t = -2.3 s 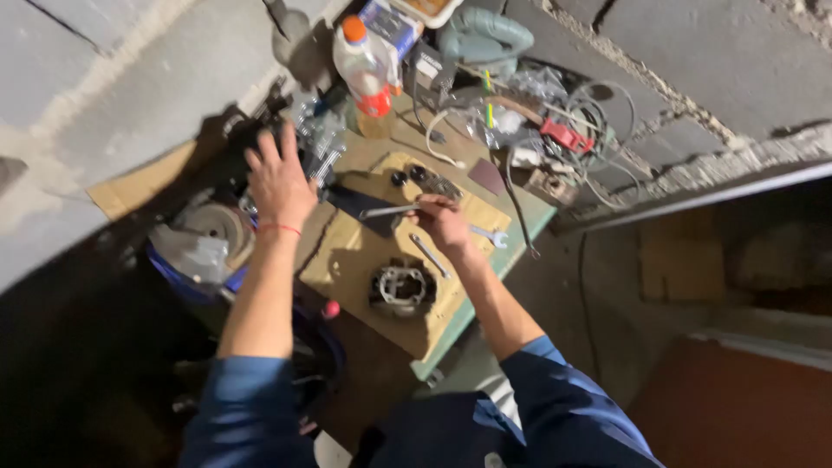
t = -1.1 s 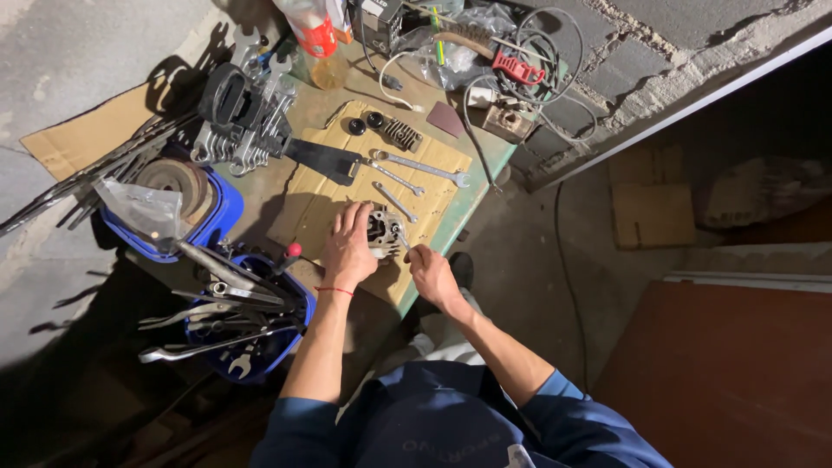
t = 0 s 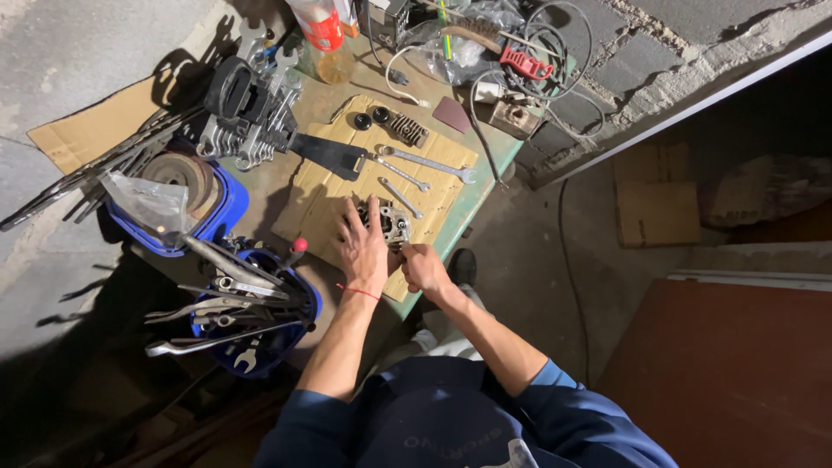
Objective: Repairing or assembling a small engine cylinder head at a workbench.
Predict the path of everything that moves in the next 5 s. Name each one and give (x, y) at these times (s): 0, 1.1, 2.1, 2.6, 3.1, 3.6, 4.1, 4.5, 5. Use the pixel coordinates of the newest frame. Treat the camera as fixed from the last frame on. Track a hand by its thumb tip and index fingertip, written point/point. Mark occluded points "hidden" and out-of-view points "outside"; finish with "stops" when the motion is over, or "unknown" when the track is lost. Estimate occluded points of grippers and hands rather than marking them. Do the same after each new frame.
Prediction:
small silver combination wrench: (406, 246) (406, 242) (422, 188) (409, 223) (413, 213) (407, 218) (401, 221) (403, 217) (404, 214)
left hand: (374, 233)/(371, 196) (378, 241)/(374, 204) (411, 252)/(373, 197) (404, 253)/(371, 197) (406, 249)/(371, 198) (404, 252)/(371, 196) (407, 251)/(371, 199) (396, 248)/(372, 198) (393, 247)/(373, 201)
right hand: (405, 243)/(402, 260) (404, 245)/(405, 252) (420, 195)/(430, 206) (402, 231)/(407, 219) (407, 223)/(411, 206) (403, 228)/(409, 221) (404, 231)/(402, 219) (401, 225)/(409, 220) (407, 230)/(410, 220)

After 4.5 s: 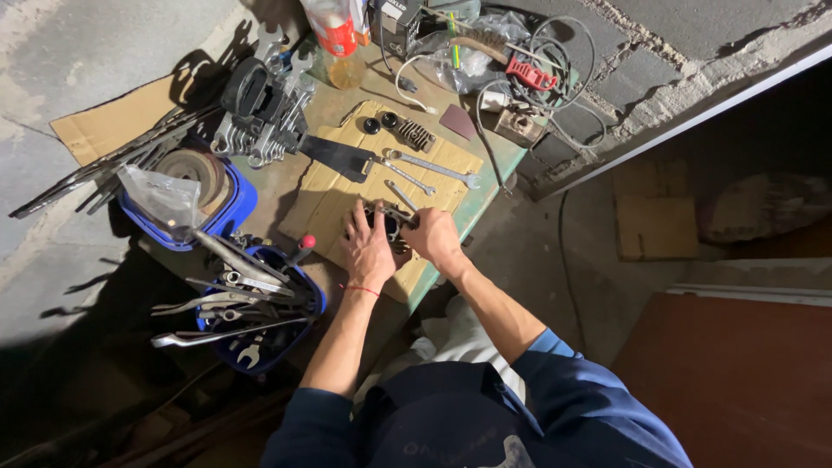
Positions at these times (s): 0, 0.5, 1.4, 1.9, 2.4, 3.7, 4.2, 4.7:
finned metal cylinder head: (389, 227) (390, 230) (389, 230) (389, 229) (392, 236) (387, 244) (383, 228) (377, 232)
small silver combination wrench: (408, 220) (409, 217) (408, 220) (407, 218) (435, 249) (447, 257) (426, 234) (409, 230)
left hand: (399, 251)/(379, 200) (396, 250)/(379, 203) (389, 251)/(379, 202) (404, 251)/(376, 203) (380, 260)/(391, 201) (393, 229)/(401, 225) (389, 250)/(367, 197) (378, 270)/(347, 203)
right hand: (406, 227)/(413, 224) (411, 233)/(414, 224) (408, 228)/(414, 223) (410, 231)/(413, 224) (433, 260)/(441, 257) (454, 263)/(450, 266) (432, 247)/(427, 235) (411, 238)/(404, 225)

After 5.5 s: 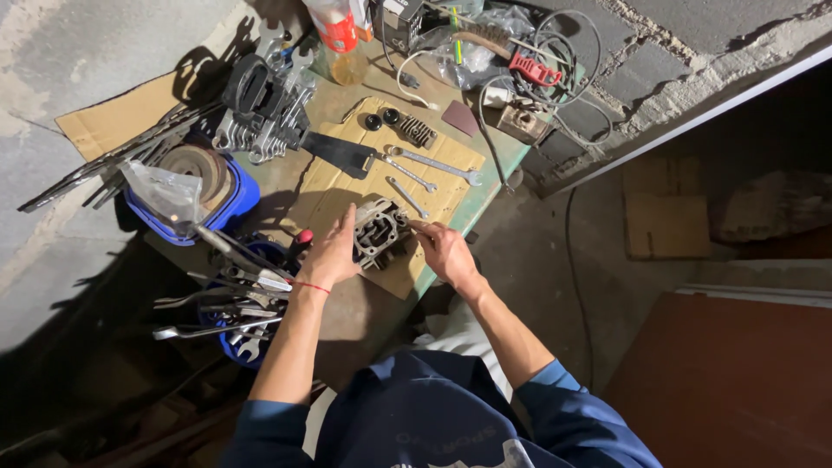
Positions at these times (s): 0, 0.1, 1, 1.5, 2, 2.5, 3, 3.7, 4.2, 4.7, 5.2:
small silver combination wrench: (415, 226) (418, 225) (421, 224) (420, 229) (416, 224) (420, 203) (419, 257) (393, 260) (417, 223) (431, 178) (432, 184)
left hand: (355, 268)/(348, 203) (354, 268)/(350, 202) (403, 220)/(391, 197) (416, 233)/(401, 212) (416, 239)/(401, 221) (408, 239)/(395, 199) (397, 242)/(403, 214) (383, 241)/(398, 219) (385, 245)/(395, 222) (377, 241)/(394, 208) (369, 235)/(391, 202)
right hand: (419, 235)/(411, 222) (421, 233)/(412, 220) (419, 219)/(432, 232) (424, 224)/(430, 240) (420, 209)/(427, 211) (429, 205)/(431, 218) (414, 239)/(410, 251) (400, 241)/(392, 253) (426, 221)/(423, 218) (437, 185)/(438, 176) (395, 226)/(399, 216)

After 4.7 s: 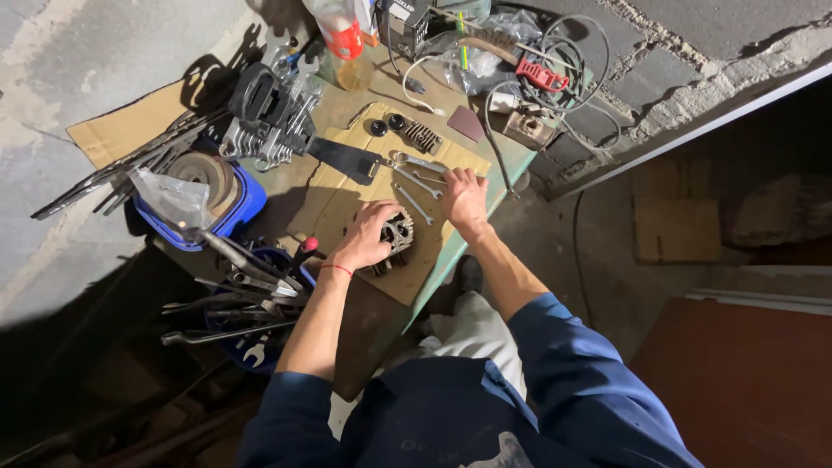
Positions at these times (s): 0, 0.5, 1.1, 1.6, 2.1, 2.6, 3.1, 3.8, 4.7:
left hand: (383, 243)/(398, 210) (375, 236)/(395, 204) (381, 240)/(393, 203) (382, 241)/(393, 204) (382, 243)/(394, 207) (385, 243)/(397, 209) (383, 241)/(396, 206) (361, 247)/(367, 220) (381, 283)/(375, 274)
right hand: (441, 186)/(442, 177) (400, 227)/(404, 217) (402, 227)/(411, 224) (405, 230)/(408, 224) (404, 234)/(404, 226) (405, 235)/(412, 226) stops

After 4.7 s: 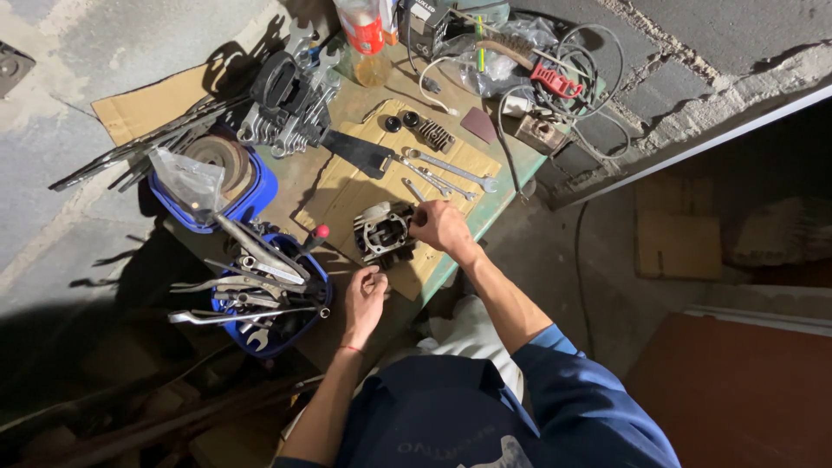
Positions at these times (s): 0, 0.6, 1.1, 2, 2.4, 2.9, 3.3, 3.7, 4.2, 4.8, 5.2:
finned metal cylinder head: (385, 234) (386, 227) (387, 228) (383, 218) (377, 204) (377, 202) (396, 212) (398, 215) (396, 222) (396, 225) (402, 223)
left hand: (384, 277)/(379, 268) (382, 272)/(377, 259) (380, 255)/(360, 200) (382, 229)/(352, 182) (373, 200)/(355, 190) (373, 189)/(348, 190) (398, 221)/(362, 198) (404, 232)/(362, 196) (408, 246)/(365, 187) (413, 220)/(350, 218) (410, 257)/(366, 200)
right hand: (416, 226)/(419, 221) (433, 222)/(439, 224) (414, 272)/(416, 263) (415, 268)/(416, 266) (414, 268)/(416, 266) (415, 267)/(416, 267) (418, 225)/(405, 229) (413, 234)/(405, 239) (424, 258)/(426, 263) (414, 246)/(424, 208) (436, 243)/(438, 223)

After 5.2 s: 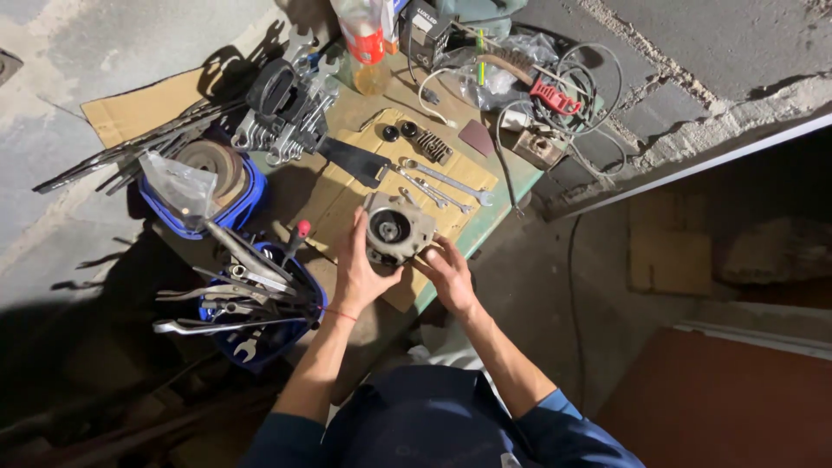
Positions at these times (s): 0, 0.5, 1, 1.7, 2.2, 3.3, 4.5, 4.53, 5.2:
left hand: (402, 268)/(359, 210) (391, 263)/(362, 237) (400, 253)/(342, 206) (362, 246)/(359, 241) (371, 236)/(349, 230) (369, 232)/(361, 238) (352, 227)/(357, 230) stops
right hand: (428, 254)/(431, 233) (427, 255)/(434, 224) (428, 234)/(427, 209) (393, 202)/(393, 198) (410, 242)/(415, 234) (424, 254)/(424, 244) (401, 271)/(415, 252) (401, 269)/(414, 253) (398, 267)/(404, 248)

